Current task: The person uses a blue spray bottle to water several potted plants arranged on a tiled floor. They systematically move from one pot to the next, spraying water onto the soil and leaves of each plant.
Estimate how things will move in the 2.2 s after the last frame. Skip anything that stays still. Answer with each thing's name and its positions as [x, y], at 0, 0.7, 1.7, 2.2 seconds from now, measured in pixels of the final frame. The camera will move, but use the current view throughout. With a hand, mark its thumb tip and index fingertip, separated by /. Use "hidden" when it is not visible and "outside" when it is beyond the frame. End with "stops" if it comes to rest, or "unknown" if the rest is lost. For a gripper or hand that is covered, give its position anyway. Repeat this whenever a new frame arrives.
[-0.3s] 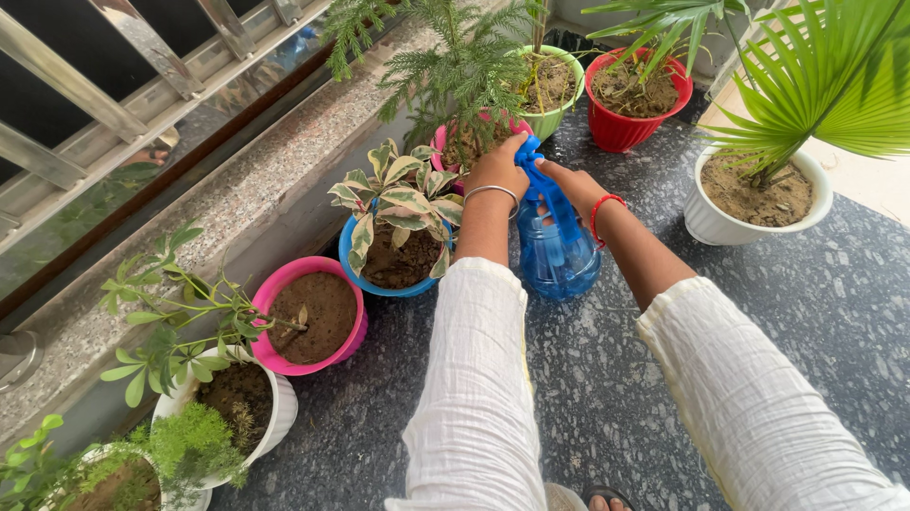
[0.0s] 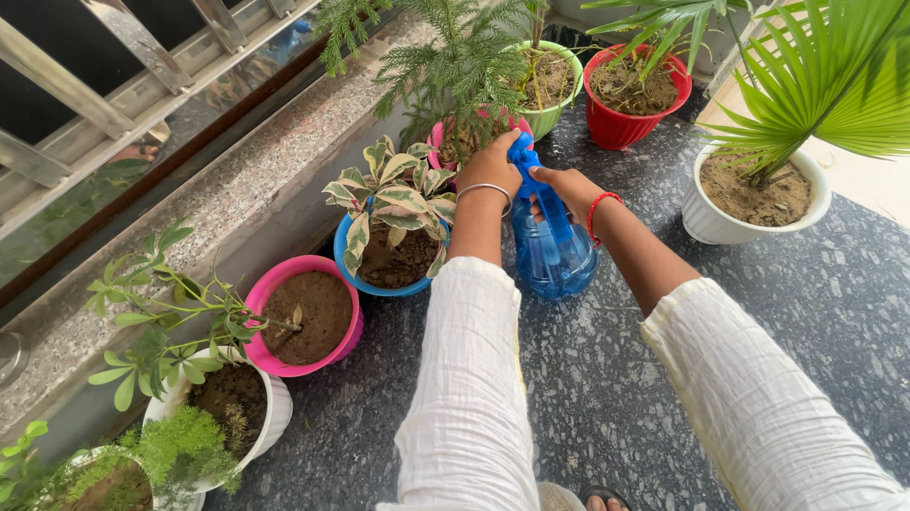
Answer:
left hand: [509, 167]/[517, 127] [505, 156]/[517, 133] [512, 146]/[524, 140] [507, 165]/[511, 158]
right hand: [531, 170]/[530, 198] [539, 166]/[542, 204] [552, 186]/[551, 206] [548, 185]/[549, 218]

